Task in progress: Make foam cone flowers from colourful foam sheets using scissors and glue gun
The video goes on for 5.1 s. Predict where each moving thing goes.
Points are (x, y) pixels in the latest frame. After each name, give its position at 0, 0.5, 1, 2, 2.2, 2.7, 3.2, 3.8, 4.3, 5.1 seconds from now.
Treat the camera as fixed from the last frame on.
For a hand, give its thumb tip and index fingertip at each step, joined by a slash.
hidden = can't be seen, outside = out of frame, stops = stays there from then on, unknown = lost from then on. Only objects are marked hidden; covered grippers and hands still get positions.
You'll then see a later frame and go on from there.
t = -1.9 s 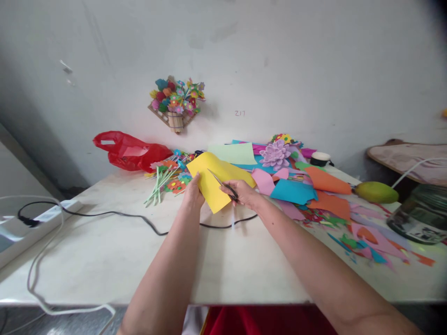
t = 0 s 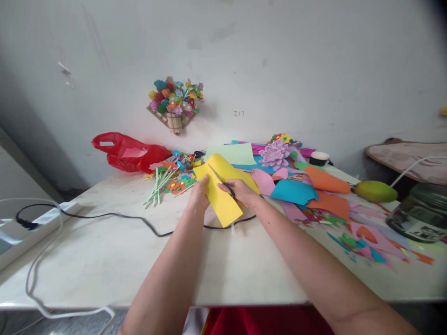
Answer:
black-handled scissors: (227, 187) (226, 186) (227, 185) (228, 184) (227, 184) (227, 181) (223, 177) (221, 175) (238, 165) (259, 166)
large yellow foam sheet: (230, 172) (231, 173) (231, 171) (229, 170) (229, 170) (224, 167) (223, 166) (226, 167) (233, 162) (238, 166)

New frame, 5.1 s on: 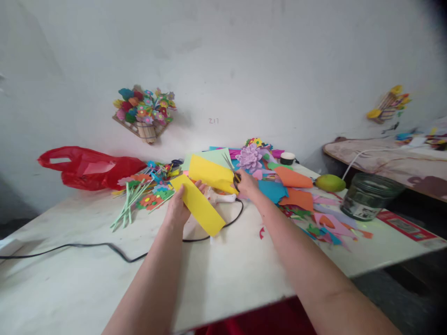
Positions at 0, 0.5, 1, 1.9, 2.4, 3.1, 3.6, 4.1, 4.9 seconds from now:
black-handled scissors: (234, 172) (290, 165) (245, 172) (234, 185) (244, 192) stops
large yellow foam sheet: (213, 174) (261, 157) (265, 164) (261, 167) stops
yellow foam strip: (198, 205) (198, 204) (197, 204) (196, 199) (187, 188) (177, 183) (184, 183) (184, 183) (194, 181)
left hand: (188, 184)/(193, 179) (186, 183)/(193, 179) (183, 183)/(190, 180) (176, 182)/(182, 178) (169, 182)/(180, 179) (188, 183)/(189, 193) (193, 183)/(194, 194) (191, 182)/(194, 193) (181, 179)/(198, 185)
right hand: (233, 184)/(234, 174) (277, 169)/(288, 167) (245, 178)/(248, 170) (239, 182)/(239, 184) (205, 193)/(209, 197) (210, 196)/(208, 175) (210, 193)/(207, 190) (210, 191)/(209, 192) (214, 181)/(217, 185)

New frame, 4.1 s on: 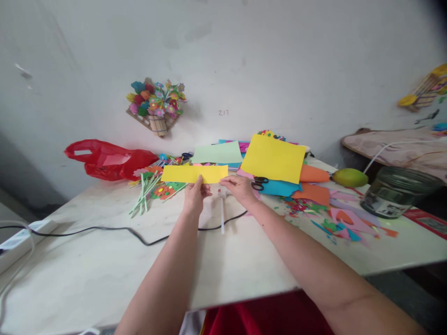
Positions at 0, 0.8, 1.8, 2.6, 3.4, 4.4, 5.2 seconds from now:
yellow foam strip: (196, 174) (205, 172) (198, 178) (206, 173) (215, 174) (206, 174) (211, 175)
left hand: (202, 173)/(205, 184) (192, 170)/(208, 177) (204, 175)/(201, 172) (213, 180)/(212, 185) (203, 173)/(206, 178) (205, 174)/(206, 173) (213, 180)/(209, 184)
right hand: (221, 183)/(220, 184) (225, 172)/(227, 176) (230, 173)/(232, 171) (231, 169)/(232, 170) (220, 182)/(221, 180) (224, 174)/(223, 168) (222, 186)/(217, 175)

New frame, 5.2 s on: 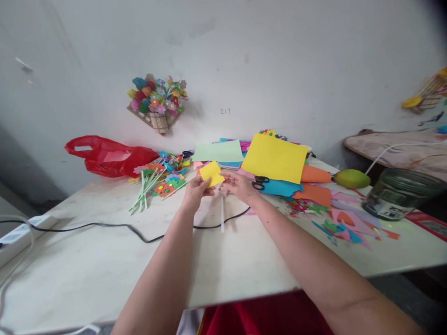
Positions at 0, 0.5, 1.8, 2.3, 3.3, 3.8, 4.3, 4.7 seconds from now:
left hand: (214, 178)/(210, 182) (215, 180)/(212, 184) (218, 180)/(216, 184) (219, 180)/(215, 186) (219, 180)/(213, 184) (217, 179)/(207, 173) (219, 179)/(214, 185) (216, 176)/(215, 188)
right hand: (222, 185)/(217, 174) (220, 186)/(219, 185) (220, 181)/(221, 183) (219, 180)/(223, 184) (218, 180)/(225, 181) (219, 181)/(226, 175) (222, 173)/(227, 173) (217, 180)/(225, 187)

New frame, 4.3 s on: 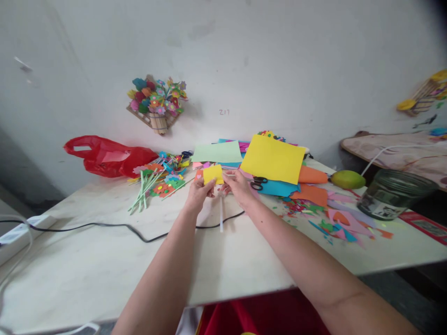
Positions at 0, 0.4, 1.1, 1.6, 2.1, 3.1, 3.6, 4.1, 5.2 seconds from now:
black-handled scissors: (256, 182) (256, 182) (256, 182) (256, 182) (256, 182) (253, 182) (251, 181) (235, 173) (213, 192)
yellow foam strip: (213, 175) (215, 174) (217, 173) (216, 173) (217, 171) (211, 174) (208, 173) (206, 172) (192, 170)
left hand: (218, 179)/(213, 186) (216, 177)/(214, 188) (217, 178)/(210, 189) (213, 175)/(212, 186) (219, 179)/(218, 180) (217, 180)/(216, 182) (214, 178)/(215, 179) (210, 176)/(209, 174) (199, 172)/(197, 169)
right hand: (221, 174)/(226, 174) (216, 180)/(224, 187) (216, 180)/(221, 188) (218, 177)/(224, 187) (219, 176)/(223, 187) (257, 180)/(257, 178) (257, 181)/(254, 180) (234, 180)/(231, 174) (203, 194)/(208, 193)

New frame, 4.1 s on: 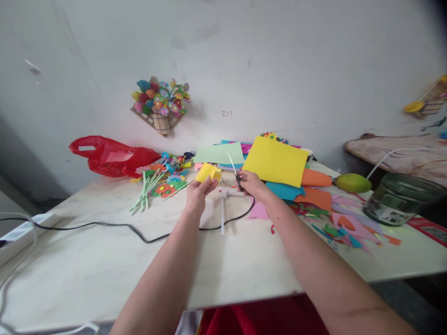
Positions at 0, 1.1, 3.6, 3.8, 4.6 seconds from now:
black-handled scissors: (237, 175) (214, 193) (217, 186) stops
yellow foam strip: (207, 173) (194, 171) (202, 176) stops
left hand: (212, 177)/(211, 175) (201, 173)/(199, 170) (209, 177)/(207, 180) unknown
right hand: (236, 182)/(233, 175) (205, 195)/(209, 194) (208, 188)/(211, 189) stops

